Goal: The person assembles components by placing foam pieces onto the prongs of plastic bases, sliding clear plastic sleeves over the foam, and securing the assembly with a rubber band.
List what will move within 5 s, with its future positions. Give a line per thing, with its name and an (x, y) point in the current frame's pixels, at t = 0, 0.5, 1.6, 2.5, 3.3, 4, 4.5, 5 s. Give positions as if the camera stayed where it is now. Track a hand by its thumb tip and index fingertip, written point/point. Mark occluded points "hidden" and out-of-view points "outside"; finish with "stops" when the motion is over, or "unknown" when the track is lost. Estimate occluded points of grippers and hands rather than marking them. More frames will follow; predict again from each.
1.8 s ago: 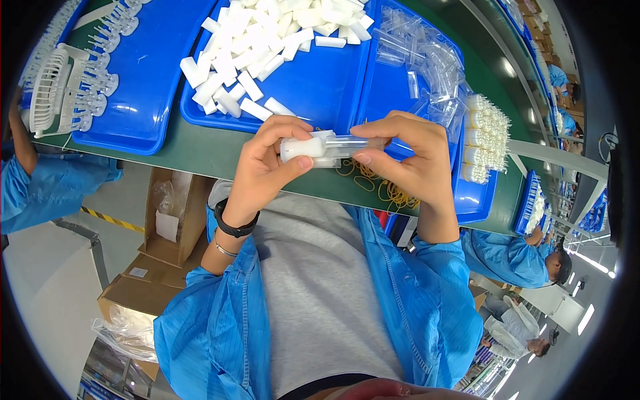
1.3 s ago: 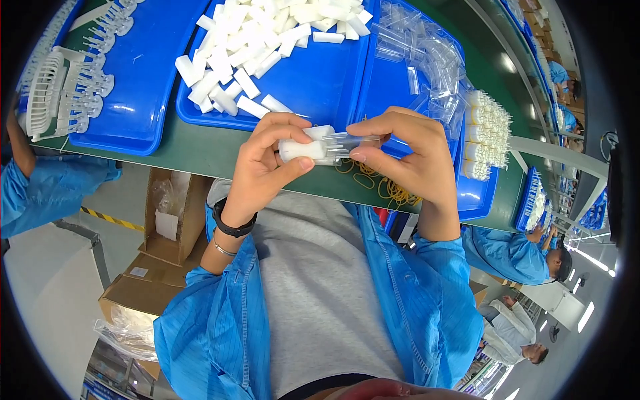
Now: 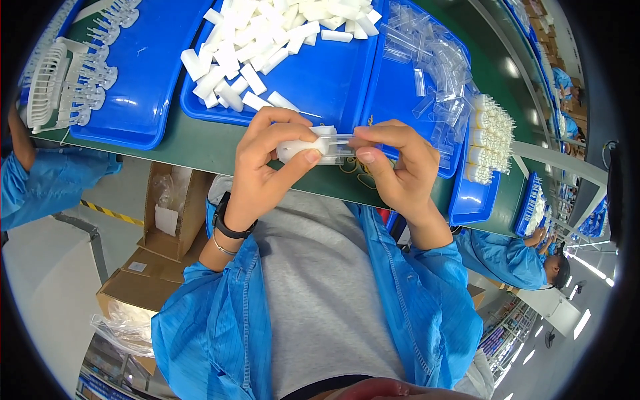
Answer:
pronged base filled with white foam: (304, 147) (307, 140) (320, 158) (318, 148) (320, 155) (315, 153) (315, 151) (310, 152)
clear plastic sleeve: (349, 145) (352, 140) (328, 153) hidden hidden hidden hidden hidden
clear plastic sleeve: hidden hidden hidden (417, 105) (374, 153) (364, 150) (363, 151) (356, 151)
left hand: (317, 156)/(314, 138) (275, 141)/(293, 112) (293, 147)/(305, 132) (302, 159)/(302, 131) (317, 169)/(312, 140) (318, 164)/(321, 139) (320, 162)/(320, 140) (321, 163)/(314, 140)
right hand: (354, 151)/(359, 131) (354, 153)/(361, 125) (340, 175)/(339, 142) (419, 114)/(419, 100) (369, 168)/(372, 151) (360, 163)/(369, 135) (358, 172)/(367, 135) (350, 170)/(361, 138)

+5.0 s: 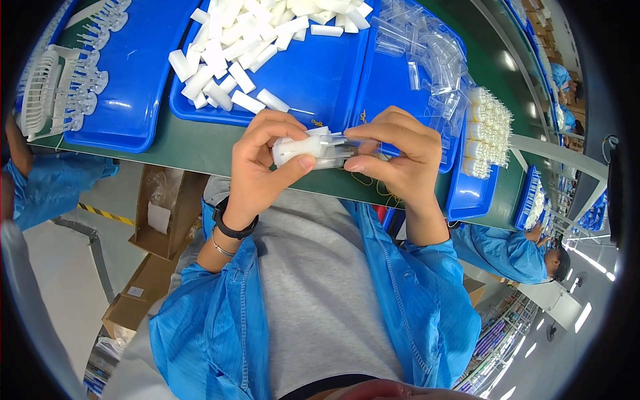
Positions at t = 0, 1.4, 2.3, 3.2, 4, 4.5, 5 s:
pronged base filled with white foam: (301, 150) (299, 146) (304, 145) (319, 145) (313, 137) (317, 142) (314, 154)
clear plastic sleeve: (348, 148) (350, 141) (360, 142) (329, 148) hidden hidden hidden
clear plastic sleeve: (414, 75) (414, 75) (414, 75) (414, 75) (409, 72) (380, 126) (352, 147)
left hand: (312, 160)/(305, 137) (300, 158)/(299, 126) (268, 147)/(296, 116) (298, 145)/(312, 124) (289, 143)/(301, 117) (298, 149)/(307, 120) (317, 169)/(316, 136)
right hand: (342, 167)/(352, 134) (355, 151)/(356, 126) (360, 157)/(363, 128) (334, 160)/(340, 137) (414, 86)/(414, 72) (401, 119)/(387, 107) (365, 151)/(360, 139)

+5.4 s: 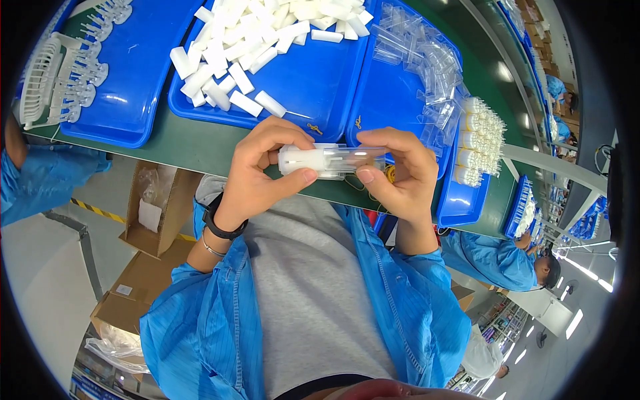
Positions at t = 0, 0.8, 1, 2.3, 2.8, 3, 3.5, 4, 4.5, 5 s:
pronged base filled with white foam: (305, 161) (301, 157) (301, 160) (303, 154) (310, 169) (319, 161) (295, 148) (303, 150) stops
clear plastic sleeve: (355, 159) (345, 156) (349, 157) (356, 153) (317, 167) (327, 159) hidden hidden hidden hidden
clear plastic sleeve: hidden hidden hidden hidden hidden hidden (431, 112) (401, 134) (375, 155) (359, 151)
left hand: (314, 175)/(311, 147) (309, 165)/(306, 144) (312, 166)/(306, 146) (276, 158)/(290, 118) (282, 178)/(302, 144) (286, 169)/(312, 137) (273, 145)/(289, 123) (286, 145)/(296, 125) (285, 143)/(293, 122) (306, 162)/(307, 123)
right hand: (356, 167)/(360, 143) (351, 174)/(359, 147) (354, 176)/(360, 146) (359, 163)/(365, 137) (327, 178)/(327, 148) (334, 171)/(340, 140) (433, 121)/(432, 98) (409, 135)/(410, 122) (377, 171)/(378, 141) (359, 166)/(362, 138)

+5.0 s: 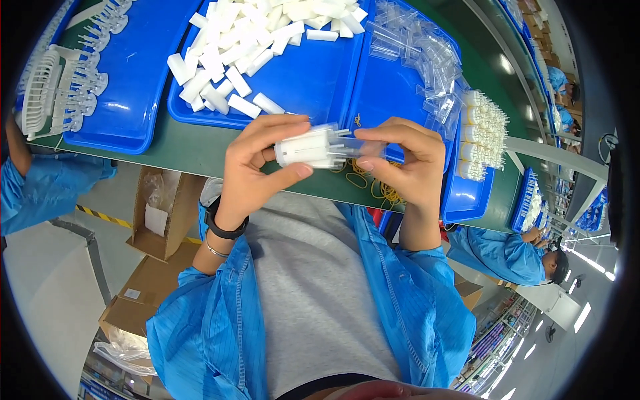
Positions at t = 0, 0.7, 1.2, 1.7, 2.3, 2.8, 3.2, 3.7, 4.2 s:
pronged base filled with white foam: (305, 147) (303, 149) (303, 149) (303, 149) (300, 149) (298, 149) (305, 153) (307, 153) (306, 166)
clear plastic sleeve: (358, 149) (349, 151) (346, 152) (351, 149) (347, 150) (341, 150) (349, 143) (340, 143) (316, 167)
left hand: (305, 162)/(305, 123) (309, 167)/(307, 141) unknown
right hand: (358, 164)/(360, 136) (349, 166)/(355, 132) (344, 167)/(353, 133) (356, 162)/(356, 138) (354, 161)/(352, 133) (344, 162)/(351, 140) (355, 161)/(357, 135) (345, 156)/(344, 129) (337, 177)/(331, 147)

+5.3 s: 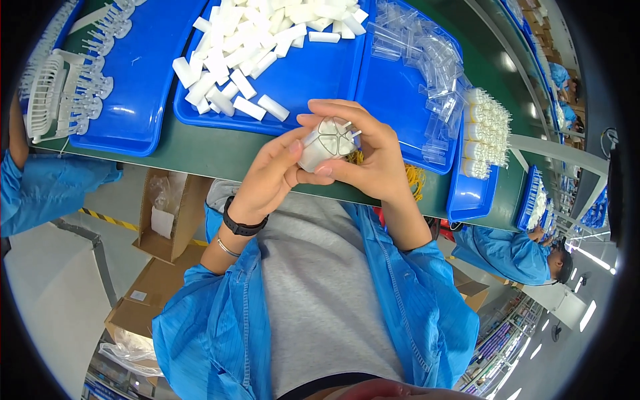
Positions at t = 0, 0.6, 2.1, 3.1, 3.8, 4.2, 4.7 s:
pronged base filled with white foam: (325, 145) (275, 146) (307, 165) (302, 160) (428, 137) (504, 181) (498, 168)
yellow rubber band: hidden (357, 179) (337, 170) (283, 159) (434, 137) hidden hidden
left hand: (303, 145)/(320, 123) (314, 163)/(302, 141) (324, 175)/(315, 150) (319, 164)/(313, 142) (320, 179)/(299, 104) (309, 161)/(296, 102) (312, 163)/(305, 108)
right hand: (317, 171)/(314, 109) (364, 188)/(368, 181) (328, 215)/(341, 164) (345, 188)/(325, 116) (429, 143)/(445, 136) (510, 177)/(514, 177) (504, 163)/(515, 165)

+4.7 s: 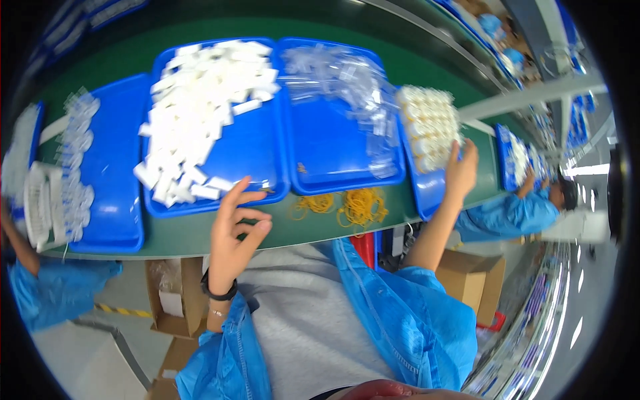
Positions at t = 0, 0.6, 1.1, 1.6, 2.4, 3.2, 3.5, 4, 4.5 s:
bare plastic pronged base: (80, 195) (80, 195) (79, 192) (104, 181) (233, 191) (252, 209) (229, 207) (234, 202) (244, 206)
white foam piece: (247, 106) (247, 106) (247, 106) (247, 106) (247, 106) (245, 107) (243, 133) (270, 175) (249, 200)
left hand: (269, 222)/(248, 179) (163, 202)/(145, 187) (98, 193)/(79, 198) (118, 186)/(105, 191) (232, 215)/(218, 175) (228, 232)/(229, 180) (211, 232)/(208, 195) (212, 228)/(212, 188) (239, 221)/(224, 192)
right hand: (458, 142)/(470, 139) (238, 180)/(216, 161) (217, 201)/(199, 191) (216, 197)/(195, 186) (253, 188)/(235, 177) (255, 111)/(249, 102) (256, 138)/(252, 126) (292, 173)/(283, 168) (289, 204)/(268, 193)

